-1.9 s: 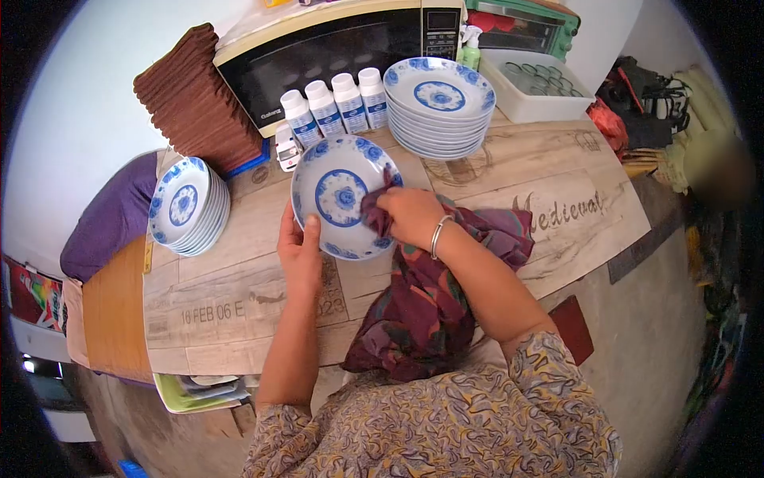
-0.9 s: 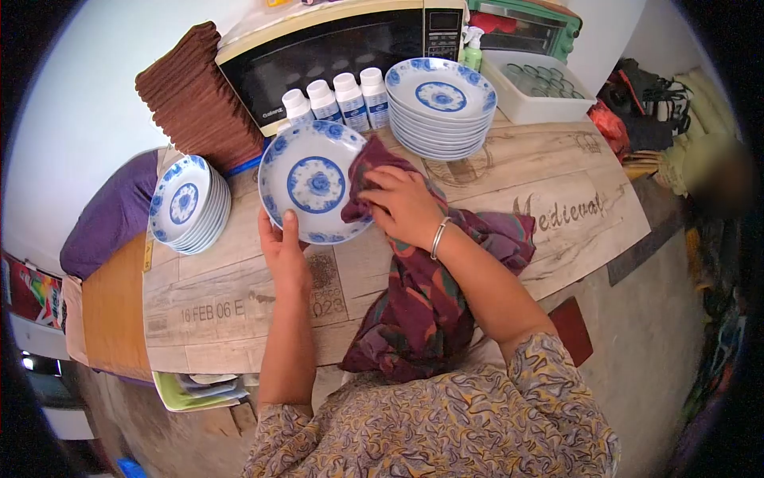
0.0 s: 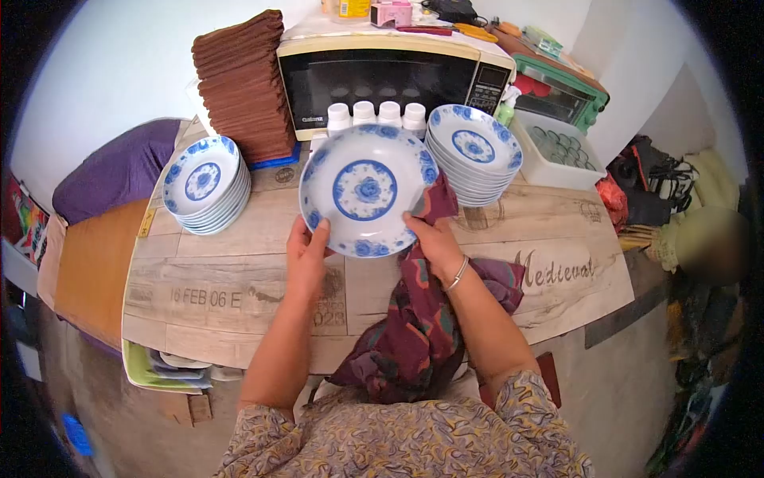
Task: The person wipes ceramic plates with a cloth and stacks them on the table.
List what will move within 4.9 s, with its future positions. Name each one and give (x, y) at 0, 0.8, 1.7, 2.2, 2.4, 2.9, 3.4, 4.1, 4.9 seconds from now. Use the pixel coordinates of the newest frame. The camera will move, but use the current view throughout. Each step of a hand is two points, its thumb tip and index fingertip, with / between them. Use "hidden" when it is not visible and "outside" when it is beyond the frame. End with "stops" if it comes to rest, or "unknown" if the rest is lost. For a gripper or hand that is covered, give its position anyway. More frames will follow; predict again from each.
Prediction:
blue and white floral plate: (366, 190) (361, 193) (355, 195) (371, 198) (371, 201) (372, 186) (375, 198) (392, 212) (197, 172)
maroon patterned cloth: (420, 314) (407, 320) (402, 327) (415, 317) (413, 318) (404, 332) (408, 324) (413, 330) (405, 316)
left hand: (326, 222)/(325, 211) (335, 222)/(345, 221) (319, 220)/(332, 218) (324, 216)/(334, 224) (319, 218)/(325, 220) (338, 224)/(349, 221) (331, 224)/(342, 228) (344, 233)/(353, 232) (167, 201)/(183, 206)
right hand: (405, 216)/(410, 194) (384, 234)/(384, 227) (369, 252)/(372, 234) (407, 236)/(415, 203) (411, 230)/(412, 206) (373, 260)/(368, 236) (420, 221)/(411, 204) (451, 200)/(406, 196) (389, 223)/(371, 240)

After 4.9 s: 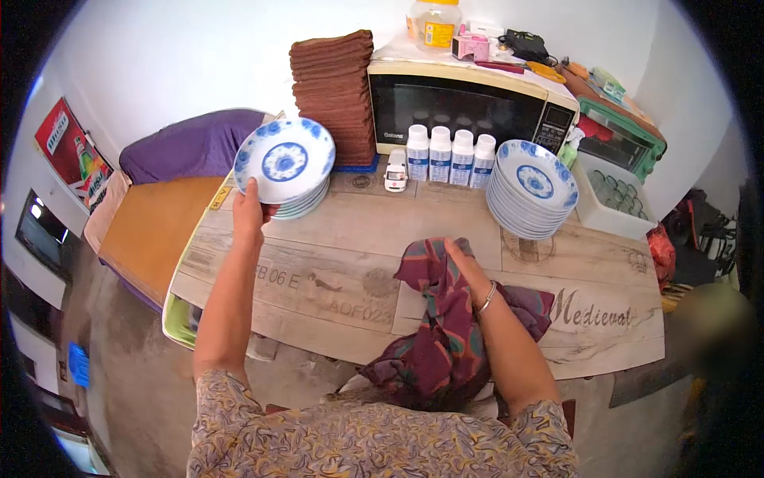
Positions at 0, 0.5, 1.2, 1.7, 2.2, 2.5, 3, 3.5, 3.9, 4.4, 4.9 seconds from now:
blue and white floral plate: (535, 180) (535, 180) (535, 180) (535, 180) (535, 180) (535, 180) (535, 180) (538, 176) (495, 157) (440, 250) (415, 234)
left hand: (253, 179)/(266, 187) (250, 175)/(264, 188) (256, 177)/(248, 189) (266, 178)/(263, 190) (284, 199)/(289, 203) (421, 189)/(416, 187) (518, 171)/(494, 165) (511, 159)/(510, 146) (449, 126)/(449, 118) (413, 246)/(406, 220) (376, 232)/(379, 215)
right hand: (449, 239)/(430, 252) (448, 238)/(429, 251) (448, 237)/(431, 253) (450, 238)/(431, 249) (444, 239)/(431, 252) (442, 243)/(427, 258) (433, 261)/(420, 250) (446, 252)/(426, 254) (461, 238)/(447, 240) (500, 214)/(494, 213) (410, 291)/(407, 271)

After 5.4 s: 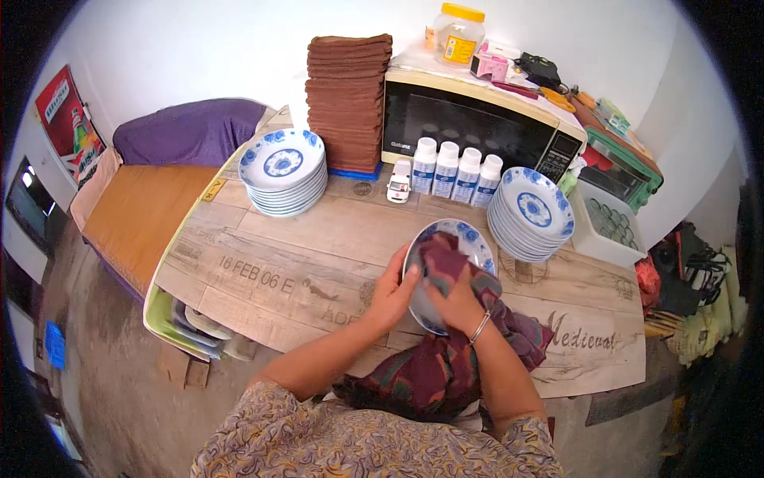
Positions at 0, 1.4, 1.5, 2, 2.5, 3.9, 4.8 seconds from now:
blue and white floral plate: (451, 274) (439, 240) (440, 241) (466, 273) (440, 279) (413, 259) (413, 266)
maroon patterned cloth: (448, 350) (451, 346) (444, 353) (451, 366) (440, 370) (445, 351) (455, 346)
left hand: (416, 268)/(413, 246) (401, 256)/(393, 241) (401, 256)/(393, 242) (423, 276)/(422, 261) (405, 254)/(401, 242) (378, 241)/(375, 231) (275, 99)/(272, 93)
right hand: (426, 289)/(429, 267) (510, 245)/(483, 225) (490, 252)/(463, 237) (521, 244)/(482, 233) (463, 262)/(440, 256) (451, 267)/(447, 266) (452, 268)/(448, 268)

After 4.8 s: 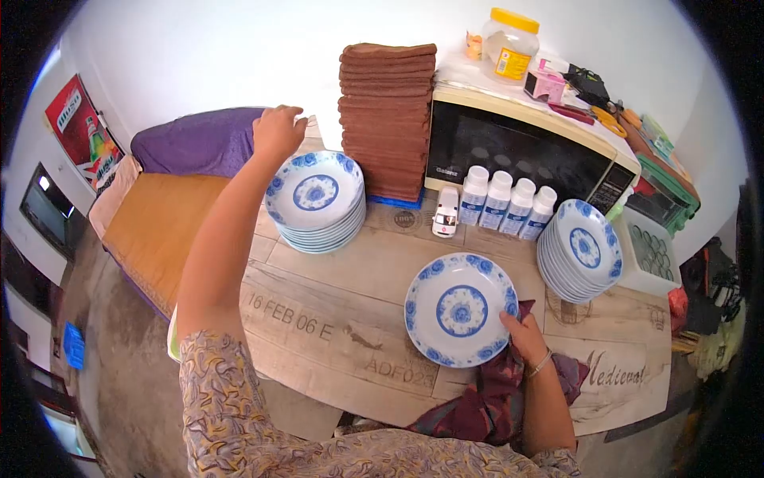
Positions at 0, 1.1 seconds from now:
maroon patterned cloth: (499, 394) (503, 375)
left hand: (302, 120)/(299, 113) (343, 100)/(341, 89)

